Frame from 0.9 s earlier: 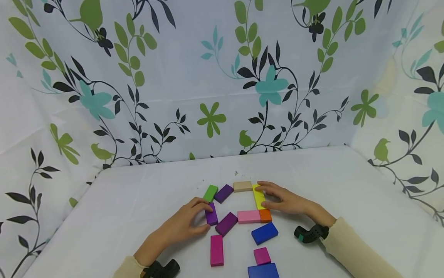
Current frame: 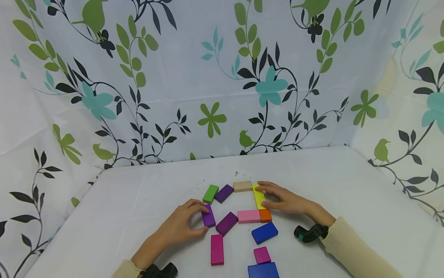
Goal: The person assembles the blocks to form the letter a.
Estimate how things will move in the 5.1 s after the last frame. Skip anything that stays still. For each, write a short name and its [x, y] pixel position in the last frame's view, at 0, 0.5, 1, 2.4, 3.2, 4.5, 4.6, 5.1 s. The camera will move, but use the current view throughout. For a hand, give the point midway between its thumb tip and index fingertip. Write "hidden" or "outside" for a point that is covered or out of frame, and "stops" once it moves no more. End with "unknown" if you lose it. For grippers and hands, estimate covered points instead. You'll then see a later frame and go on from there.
light purple rectangular block: [209, 215] [207, 215] [211, 220] [235, 271] hidden [242, 276] stops
left hand: [204, 220] [202, 219] [207, 227] outside outside [235, 275] stops

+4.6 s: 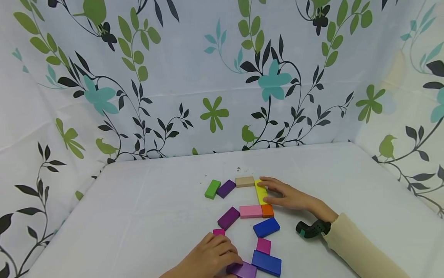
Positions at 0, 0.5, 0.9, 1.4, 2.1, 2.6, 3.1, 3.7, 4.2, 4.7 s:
blue rectangular block: [266, 263] [267, 262] [267, 261] [267, 261] [267, 261] [269, 264] [272, 265] [275, 267] [270, 268] [270, 268]
left hand: [237, 268] [236, 267] [236, 266] [234, 265] [245, 262] [262, 263] [266, 262] [271, 266] [262, 266] [246, 266]

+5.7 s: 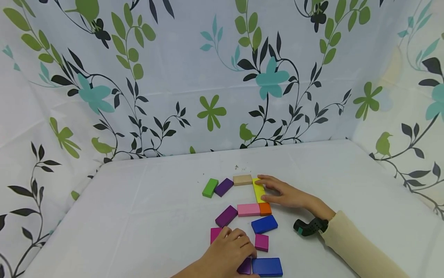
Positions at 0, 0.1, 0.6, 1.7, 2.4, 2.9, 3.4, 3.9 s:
left hand: [254, 266] [254, 266] [254, 233] [263, 224] [262, 226] [266, 232] [263, 233] [262, 231]

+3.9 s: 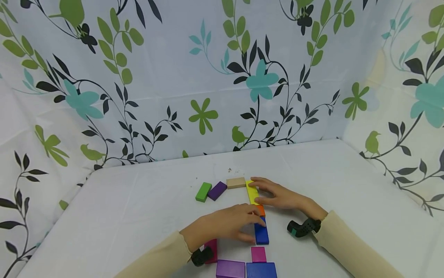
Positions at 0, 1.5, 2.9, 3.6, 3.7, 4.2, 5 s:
small magenta square block: [259, 254] [259, 254] [259, 254] [259, 252] [259, 252] [263, 251] [270, 252]
left hand: [256, 234] [239, 257] [247, 273] [252, 252] [253, 253] [256, 253] [263, 254]

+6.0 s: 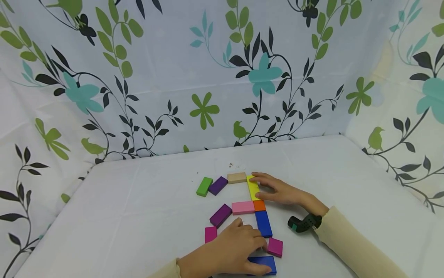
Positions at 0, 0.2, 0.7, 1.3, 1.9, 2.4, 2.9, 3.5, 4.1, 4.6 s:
green rectangular block: [205, 187] [205, 187] [205, 187] [205, 187] [205, 187] [205, 187] [204, 186] [202, 184] [198, 180] [208, 179]
left hand: [264, 260] [265, 260] [261, 253] [257, 246] [228, 208] [211, 193] [205, 190] [198, 187] [194, 183] [203, 182]

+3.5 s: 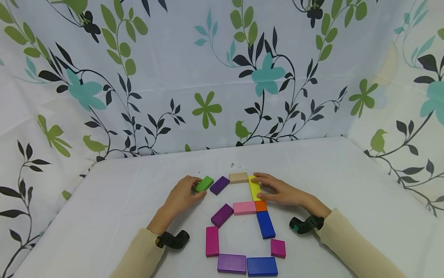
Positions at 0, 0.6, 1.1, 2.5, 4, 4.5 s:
green rectangular block: [204, 184] [200, 179] [210, 178] [242, 195] [287, 232] [298, 243]
left hand: [199, 186] [195, 182] [205, 181] [236, 197] [280, 231] [290, 242]

